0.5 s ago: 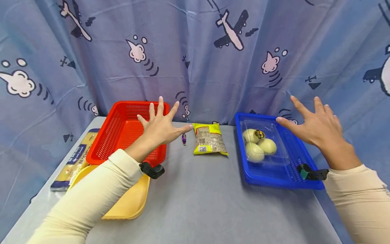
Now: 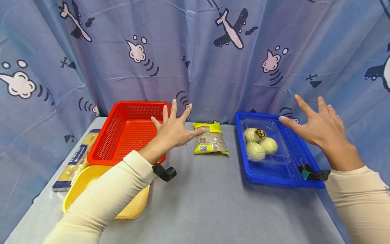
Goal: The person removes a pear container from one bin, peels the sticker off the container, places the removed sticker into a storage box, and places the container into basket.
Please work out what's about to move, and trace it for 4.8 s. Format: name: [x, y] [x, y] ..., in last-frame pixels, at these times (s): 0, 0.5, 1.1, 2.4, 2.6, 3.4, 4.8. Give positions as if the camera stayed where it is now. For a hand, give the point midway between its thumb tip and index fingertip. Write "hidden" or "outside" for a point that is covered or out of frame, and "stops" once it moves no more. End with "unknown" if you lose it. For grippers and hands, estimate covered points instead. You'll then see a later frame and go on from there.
left hand: [205, 116] [220, 125] [236, 135] [259, 150] [261, 153] [267, 158] [266, 159]
right hand: [297, 106] [299, 110] [300, 115] [298, 126] [296, 127] [295, 131] [289, 144]

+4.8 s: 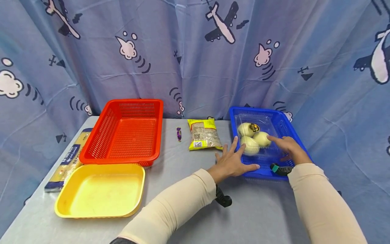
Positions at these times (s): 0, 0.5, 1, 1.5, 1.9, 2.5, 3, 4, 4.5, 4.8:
clear plastic container of pears: [257, 138] [257, 138] [257, 137] [257, 137] [257, 135] [262, 135] [271, 130] [280, 124] [283, 122] [283, 121]
round black and yellow sticker: [254, 127] [254, 127] [254, 128] [254, 128] [253, 127] [258, 127] [269, 121] [276, 113] [279, 110] [279, 109]
right hand: [282, 137] [280, 143] [281, 145] [279, 143] [279, 139] [286, 138] [297, 134] [309, 128] [314, 126] [316, 124]

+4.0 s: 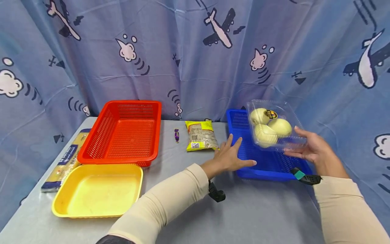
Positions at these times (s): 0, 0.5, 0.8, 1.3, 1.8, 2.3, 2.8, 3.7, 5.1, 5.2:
clear plastic container of pears: [274, 125] [277, 122] [277, 121] [271, 123] [261, 128] [246, 136] [234, 141] [214, 154] [190, 162] [189, 162]
round black and yellow sticker: [271, 115] [274, 111] [273, 110] [267, 111] [257, 115] [244, 122] [231, 128] [213, 141] [187, 151] [187, 152]
left hand: [254, 148] [260, 135] [260, 125] [260, 124] [250, 128] [235, 136] [222, 142] [203, 156] [178, 166] [177, 166]
right hand: [303, 130] [307, 127] [309, 126] [304, 129] [291, 133] [283, 150] [267, 155] [246, 168] [216, 176] [214, 176]

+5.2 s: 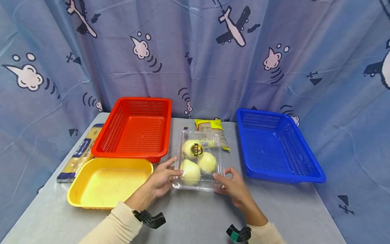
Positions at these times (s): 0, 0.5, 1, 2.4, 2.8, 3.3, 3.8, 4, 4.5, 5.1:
left hand: [187, 164] [185, 166] [185, 169] stops
right hand: [224, 175] [222, 176] [222, 177] [229, 146] [219, 135] [207, 134] [198, 141] [197, 145] [196, 148] [195, 149]

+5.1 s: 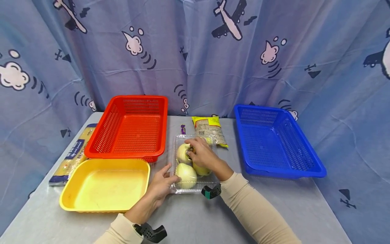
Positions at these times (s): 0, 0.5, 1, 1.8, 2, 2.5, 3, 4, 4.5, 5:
round black and yellow sticker: [190, 153] [190, 153] [190, 152] [196, 154] [198, 153] [203, 150] [212, 145] [221, 142] stops
left hand: [183, 170] [183, 171] [183, 171] [183, 171] [182, 171] [182, 171] [182, 171] [169, 159] [156, 158] [140, 160]
right hand: [193, 147] [193, 147] [194, 150] [202, 148] [205, 147] [213, 144] [224, 141] [232, 138] stops

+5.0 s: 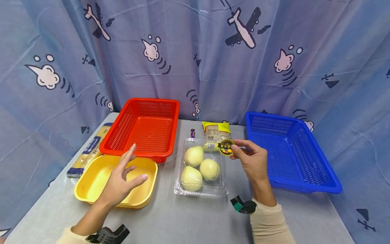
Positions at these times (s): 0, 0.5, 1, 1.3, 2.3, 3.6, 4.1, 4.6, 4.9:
round black and yellow sticker: [227, 148] [226, 147] [227, 147] [227, 147] [225, 148] [224, 145] [220, 141] [206, 142] [196, 144]
left hand: [148, 158] [132, 161] [119, 165] [110, 167] [99, 177] [100, 180] stops
right hand: [239, 144] [239, 144] [239, 145] [240, 144] [238, 145] [238, 142] [233, 138] [219, 139] [209, 142]

